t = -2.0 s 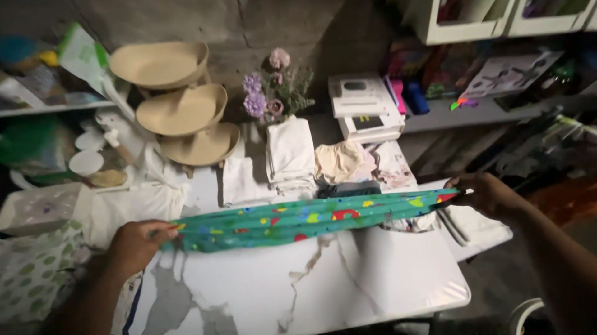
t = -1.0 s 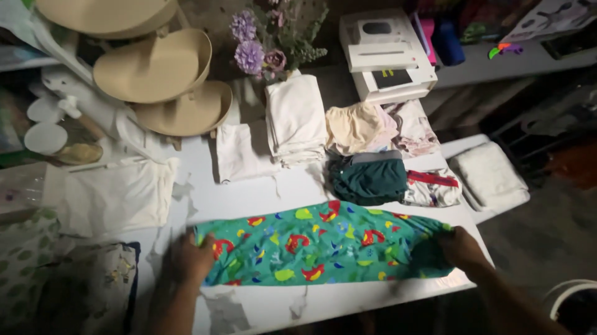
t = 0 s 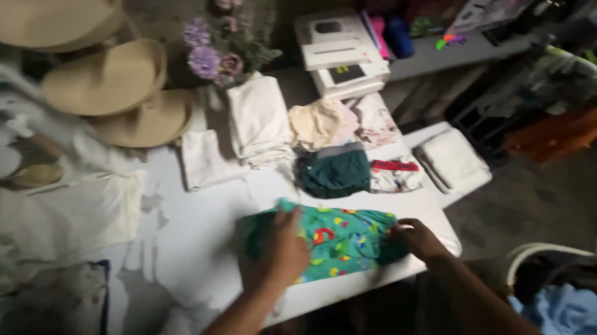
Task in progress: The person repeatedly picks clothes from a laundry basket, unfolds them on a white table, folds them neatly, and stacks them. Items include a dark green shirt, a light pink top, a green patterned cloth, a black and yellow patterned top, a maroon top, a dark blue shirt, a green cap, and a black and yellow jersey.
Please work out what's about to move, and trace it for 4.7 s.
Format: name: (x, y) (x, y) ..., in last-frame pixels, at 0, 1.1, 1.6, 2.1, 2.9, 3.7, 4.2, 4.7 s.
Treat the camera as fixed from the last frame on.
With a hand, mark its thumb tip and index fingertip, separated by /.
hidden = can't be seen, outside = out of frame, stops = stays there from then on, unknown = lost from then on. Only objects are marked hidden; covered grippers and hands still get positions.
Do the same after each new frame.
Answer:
green patterned cloth: (322, 244) (328, 245) (291, 240) (273, 253) (140, 235) (118, 177) (145, 195) hidden
left hand: (298, 242)/(302, 209) (281, 235)/(270, 218) (288, 252)/(275, 236) (269, 262)/(260, 260) (134, 246)/(148, 221) (164, 203)/(150, 185) (275, 225)/(278, 217) outside
right hand: (398, 227)/(398, 224) (384, 233)/(392, 229) (305, 273)/(295, 244) (289, 269)/(296, 240) (193, 227)/(193, 205) (209, 205)/(206, 185) (335, 225)/(336, 215) outside

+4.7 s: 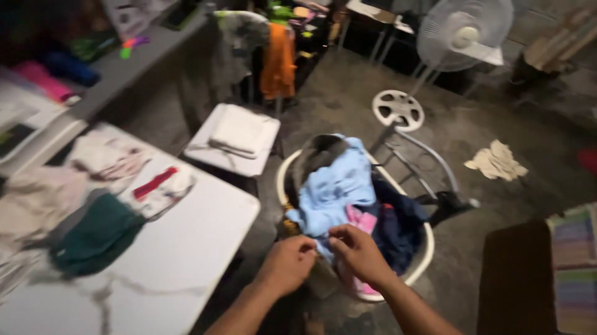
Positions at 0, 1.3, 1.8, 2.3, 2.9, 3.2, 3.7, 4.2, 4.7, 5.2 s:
black and yellow patterned top: (290, 226) (332, 258) (374, 235) (385, 244) (394, 197) (394, 216) (419, 187) (378, 184) (296, 183) (362, 236)
pink garment: (360, 223) (377, 242) (436, 265) (379, 311) (379, 311) (379, 311) (379, 311) hidden hidden hidden
light blue garment: (336, 191) (350, 178) (361, 171) (365, 168) stops
left hand: (311, 252)/(316, 247) (330, 231)/(344, 212) (346, 227)/(351, 197) (371, 232)/(368, 230) (407, 167)/(409, 164) (370, 215)/(371, 205) (408, 119)/(415, 101) (148, 51)/(187, 0) (20, 46)/outside (319, 189)/(314, 154)
right hand: (328, 244)/(326, 233) (342, 270)/(342, 259) (404, 211)/(403, 214) (405, 208)/(394, 197) (409, 215)/(392, 199) (416, 173)/(415, 167) (453, 161)/(456, 120) (566, 96)/(573, 59) (443, 110)/(449, 99) (319, 147)/(311, 101)

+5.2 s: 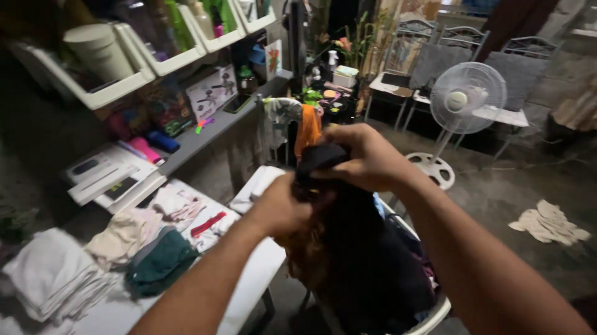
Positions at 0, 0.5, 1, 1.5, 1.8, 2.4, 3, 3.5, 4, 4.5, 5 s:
black and yellow patterned top: (350, 247) (122, 298) outside outside outside outside outside outside outside outside outside
left hand: (320, 213)/(318, 191) outside outside outside outside outside outside outside unknown
right hand: (316, 182)/(311, 155) (178, 240)/(199, 241) (45, 308)/(73, 284) outside outside outside (8, 286)/(43, 276) outside outside (109, 325)/(117, 329) (120, 304)/(111, 301)

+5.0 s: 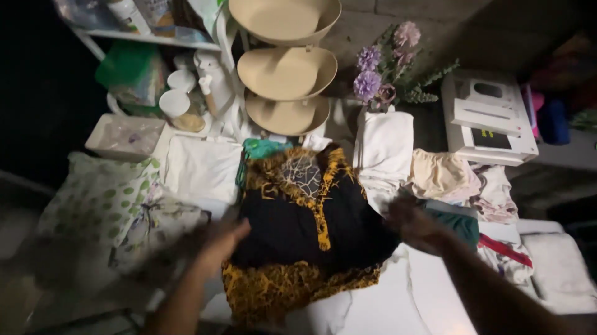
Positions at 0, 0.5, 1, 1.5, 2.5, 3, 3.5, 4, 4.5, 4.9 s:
black and yellow patterned top: (303, 233) (305, 234) (315, 211) (323, 204) (410, 260) (376, 139) (360, 94) (310, 252) (307, 267) (330, 240)
left hand: (250, 221)/(234, 215) (239, 216)/(232, 220) (236, 203)/(198, 194) (128, 164)/(149, 166) (229, 212)/(244, 165) (112, 2)/outside outside (171, 325)/(181, 302) outside/(153, 315) (109, 197)/(118, 217)
right hand: (389, 219)/(382, 206) (405, 239)/(395, 233) (425, 203)/(430, 211) (525, 129)/(504, 133) outside outside unknown

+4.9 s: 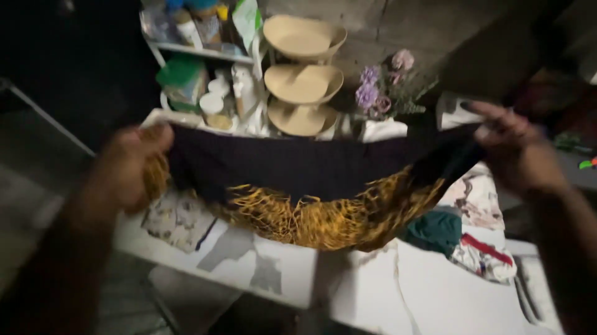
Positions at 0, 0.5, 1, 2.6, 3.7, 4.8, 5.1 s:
black and yellow patterned top: (312, 186) (325, 95) (338, 116) (395, 155) (308, 106) (312, 241) (313, 266)
left hand: (167, 132)/(170, 147) outside (150, 26)/(162, 25) outside outside (264, 291)/(264, 269) (269, 319)/(266, 298)

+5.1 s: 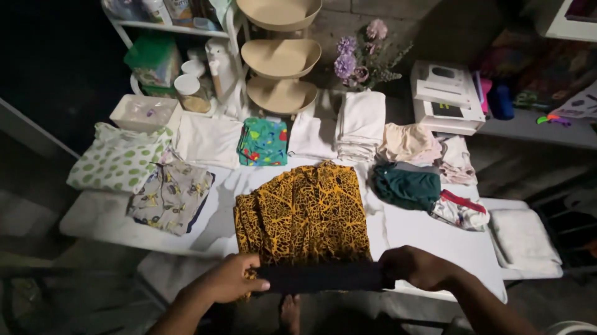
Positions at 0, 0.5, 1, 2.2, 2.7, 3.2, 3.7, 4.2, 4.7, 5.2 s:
black and yellow patterned top: (306, 228) (309, 210) (304, 200) (266, 205) (267, 202) (269, 205) (266, 204) (270, 207) (270, 207) (258, 202)
left hand: (267, 283)/(262, 265) (266, 178)/(260, 183) (280, 202)/(273, 177) (253, 227)/(245, 216) (256, 196)/(232, 192) (255, 196)/(241, 201) (258, 217)/(244, 205) (264, 230)/(251, 216) (204, 231)/(195, 232) (172, 228)/(173, 217)
right hand: (407, 278)/(381, 276) (361, 172)/(366, 175) (335, 182)/(362, 187) (265, 226)/(259, 197) (258, 216)/(256, 193) (256, 227)/(254, 190) (265, 221)/(259, 193) (267, 227)/(261, 202) (295, 220)/(293, 212) (265, 206)/(263, 204)

